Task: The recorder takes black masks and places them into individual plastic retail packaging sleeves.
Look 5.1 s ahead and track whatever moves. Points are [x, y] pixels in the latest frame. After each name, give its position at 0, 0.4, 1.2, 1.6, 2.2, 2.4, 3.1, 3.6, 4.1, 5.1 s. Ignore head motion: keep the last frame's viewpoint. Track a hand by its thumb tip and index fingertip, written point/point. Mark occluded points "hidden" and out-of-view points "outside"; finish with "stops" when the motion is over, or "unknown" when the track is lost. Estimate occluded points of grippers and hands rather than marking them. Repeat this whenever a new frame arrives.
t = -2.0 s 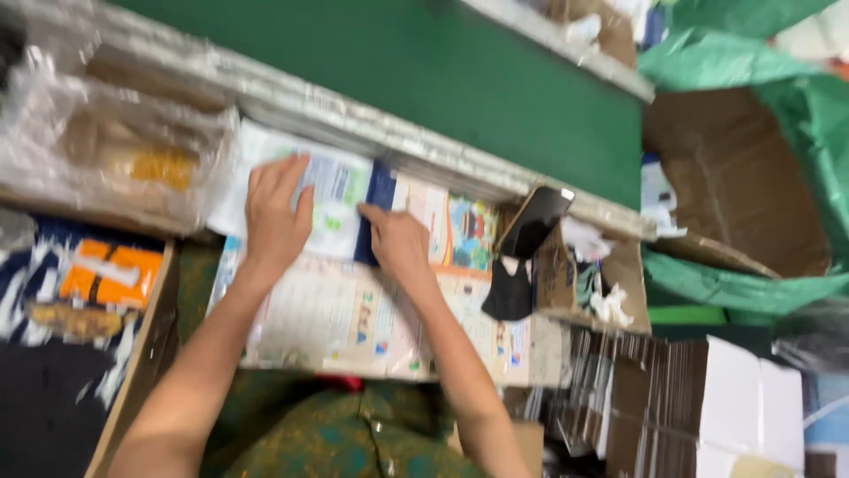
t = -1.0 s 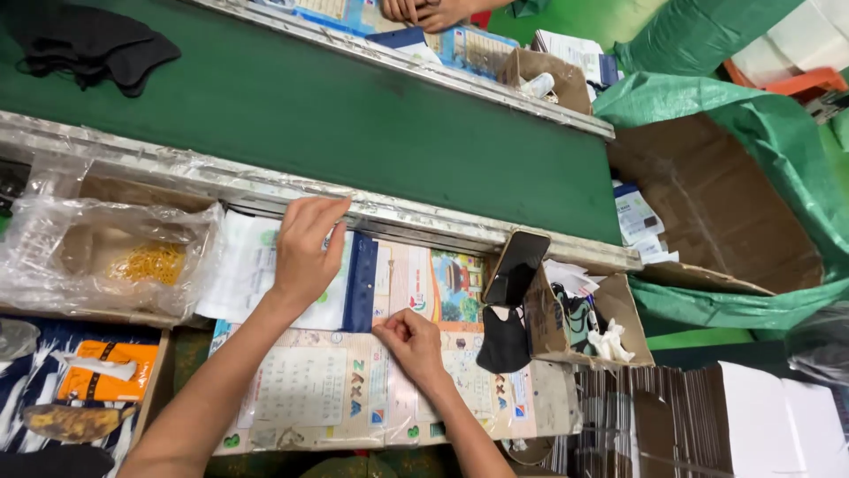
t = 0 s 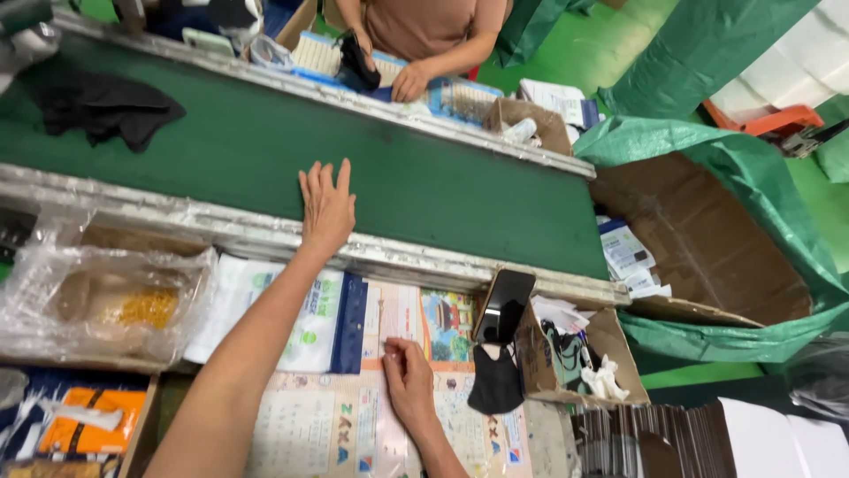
stack of black masks: [109, 109] [109, 109] [241, 123] [326, 185] [520, 421] [486, 348] [419, 398] [425, 410] [425, 405] [430, 387]
left hand: [353, 197]/[344, 161] [346, 204]/[346, 171] [264, 157]/[241, 106] [308, 198]/[300, 187] [355, 331]/[357, 298] [403, 406]/[400, 335] [408, 441]/[407, 347] [406, 409]/[412, 335] [413, 417]/[410, 336] [414, 363]/[421, 326]
right hand: [390, 353]/[389, 342] [401, 357]/[390, 351] [404, 359]/[399, 350] [425, 335]/[439, 308] [495, 364]/[513, 336] [493, 353]/[507, 336] [410, 417]/[426, 390] [420, 404]/[431, 370] [417, 392]/[431, 363] [418, 396]/[423, 378]

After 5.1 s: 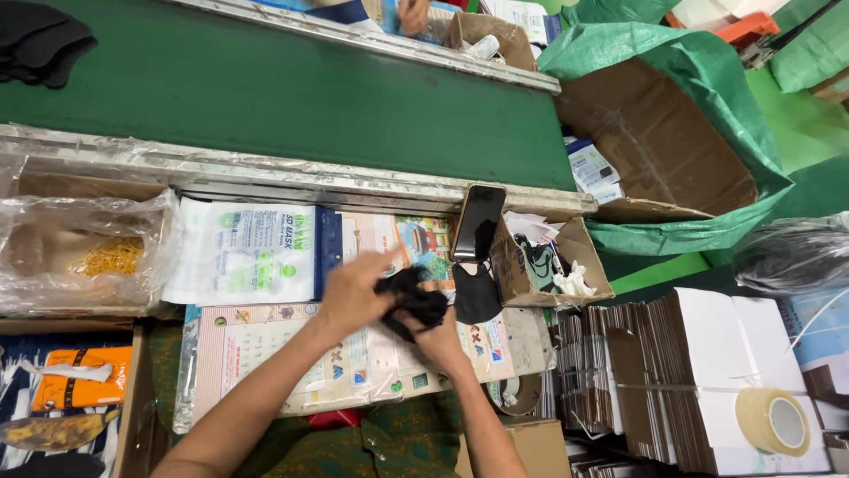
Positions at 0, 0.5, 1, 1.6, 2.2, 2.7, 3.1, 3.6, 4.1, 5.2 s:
stack of black masks: [413, 300] [443, 290] [413, 292] [415, 285] hidden hidden hidden hidden hidden hidden
white and blue plastic sleeve: [255, 252] [310, 259] [330, 258] [373, 240] [382, 306] [414, 307] [402, 285] [593, 179] stops
left hand: [397, 286]/[399, 251] [371, 279]/[362, 259] [372, 277]/[373, 274] [413, 281]/[415, 228] [414, 311]/[422, 280] [441, 297]/[435, 290] [415, 249]/[414, 248] [345, 173]/[332, 129] [319, 160]/[315, 132] [304, 143]/[300, 114]
right hand: [404, 320]/[407, 304] [419, 303]/[436, 278] [400, 302]/[410, 280] [425, 295]/[429, 276] [433, 308]/[426, 293] [451, 294]/[454, 297] [453, 284]/[455, 286] [565, 219]/[551, 203] [416, 282]/[410, 289] [405, 295]/[401, 302]

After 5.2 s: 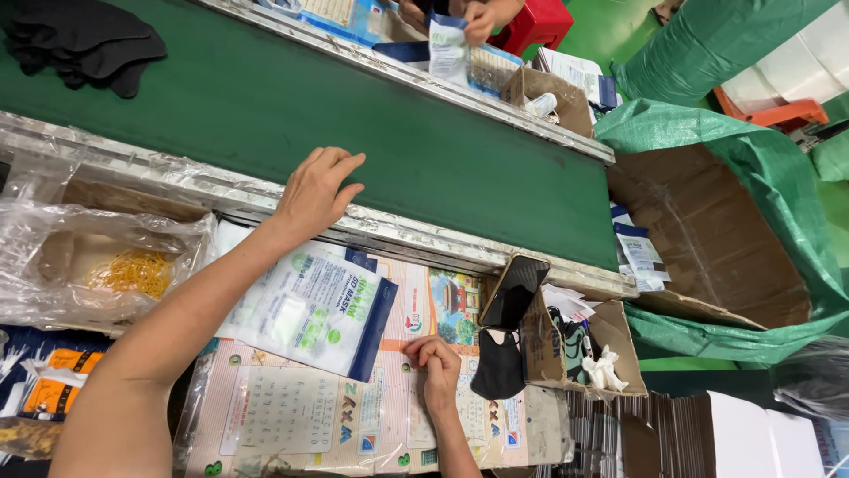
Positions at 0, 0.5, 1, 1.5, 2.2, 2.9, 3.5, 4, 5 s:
stack of black masks: [86, 46] [86, 46] [229, 88] [470, 346] [487, 360] [444, 423] [441, 424] [452, 457] [460, 418]
left hand: [358, 187]/[361, 157] [338, 169]/[327, 113] [233, 116]/[225, 79] [409, 305]/[415, 266] [430, 373]/[431, 341] [408, 411]/[411, 331] [419, 402]/[412, 322] [412, 414]/[446, 358] [416, 411]/[416, 381]
right hand: [427, 355]/[423, 363] [436, 337]/[422, 349] [428, 343]/[433, 332] [450, 304]/[462, 256] [463, 346]/[480, 325] [416, 403]/[438, 366] [406, 396]/[428, 350] [401, 405]/[437, 332] [413, 402]/[464, 357]

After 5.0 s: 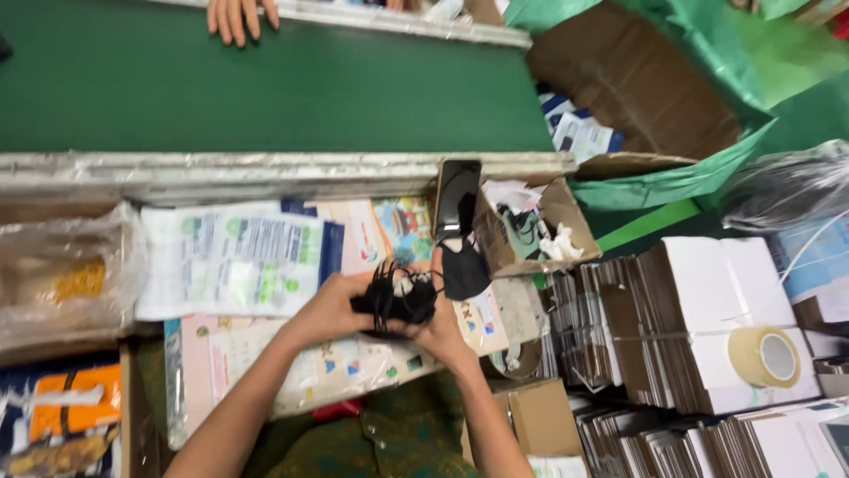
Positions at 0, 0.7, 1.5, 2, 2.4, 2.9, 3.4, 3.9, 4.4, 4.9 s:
stack of black masks: [395, 300] [406, 329] [397, 274] hidden hidden hidden hidden hidden hidden hidden
white and blue plastic sleeve: [265, 266] [265, 266] [296, 270] [341, 259] [354, 276] [392, 276] [371, 266] [565, 130] stops
white and blue plastic sleeve: [175, 260] [175, 260] [175, 260] [175, 260] [175, 260] [175, 260] [175, 260] [175, 260] [276, 258] [254, 245]
left hand: [388, 326]/[382, 302] [391, 316]/[410, 306] [352, 269]/[352, 271] [393, 282]/[399, 243] [390, 290]/[392, 261] [410, 275]/[409, 269] [374, 233]/[376, 227] [309, 166]/[285, 116] [210, 111]/[190, 77] [190, 109]/[163, 71]
right hand: [389, 323]/[424, 270] [401, 320]/[405, 290] [384, 283]/[392, 266] [397, 287]/[399, 274] [401, 291]/[398, 273] [420, 279]/[421, 262] [419, 260]/[421, 255] [541, 187]/[519, 176] [338, 282]/[344, 250] [312, 276]/[310, 244]

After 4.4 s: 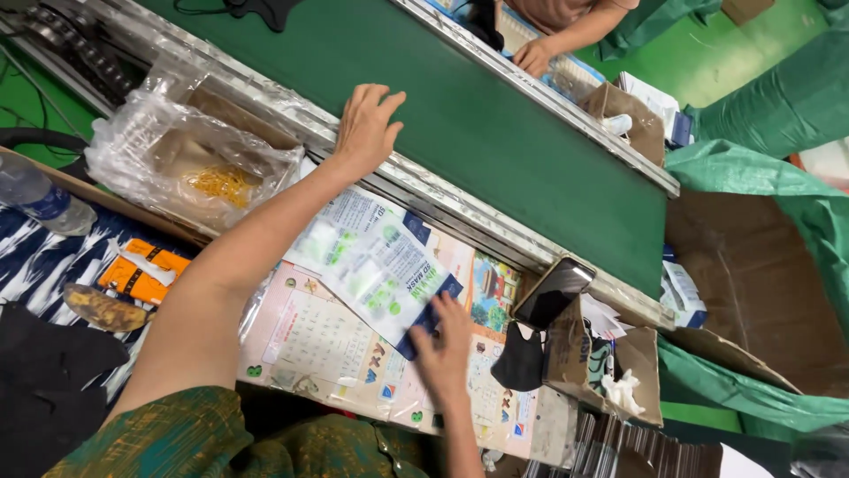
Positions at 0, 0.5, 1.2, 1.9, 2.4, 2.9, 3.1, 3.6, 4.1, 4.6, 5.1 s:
stack of black masks: [263, 11] [263, 11] [263, 11] [451, 174] outside [477, 339] [463, 383] [446, 394] [491, 361] [476, 350] [496, 358]
white and blue plastic sleeve: [381, 279] [366, 252] [359, 262] [359, 262] [359, 262] [359, 262] [359, 262] [359, 262] [364, 268] [388, 280] [425, 303]
left hand: [399, 128]/[403, 96] [385, 117]/[387, 81] [382, 117]/[384, 71] [416, 182]/[413, 170] [405, 283]/[416, 261] [430, 351]/[432, 328] [433, 384]/[449, 326] [429, 388]/[448, 360] [420, 305]/[418, 289] [424, 309]/[425, 305] [470, 341]/[494, 301]
right hand: [414, 328]/[434, 301] [395, 309]/[408, 279] [437, 303]/[431, 298] [497, 281]/[533, 245] [550, 394]/[558, 353] [474, 360]/[535, 344] [440, 381]/[477, 349] [421, 376]/[460, 332] [454, 355]/[469, 343] [450, 343]/[462, 324] [468, 350]/[475, 338]

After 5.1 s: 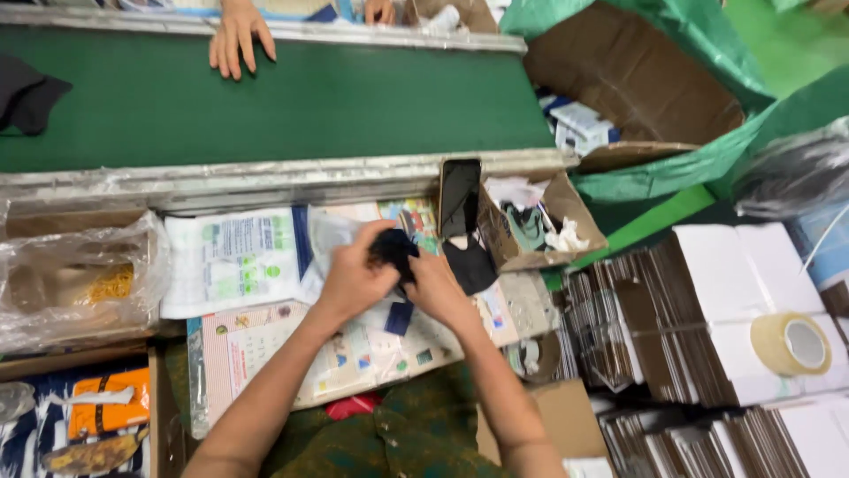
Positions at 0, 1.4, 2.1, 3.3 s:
white and blue plastic sleeve: [342, 255] [376, 263] [540, 124] hidden
white and blue plastic sleeve: [365, 295] [365, 295] [317, 264] [222, 264]
left hand: [392, 260]/[390, 216] [378, 223]/[375, 228] [367, 295]/[358, 264] [248, 289]/[244, 265]
right hand: [407, 271]/[406, 258] [424, 255]/[430, 257] [459, 254]/[449, 251] [336, 357]/[337, 348]

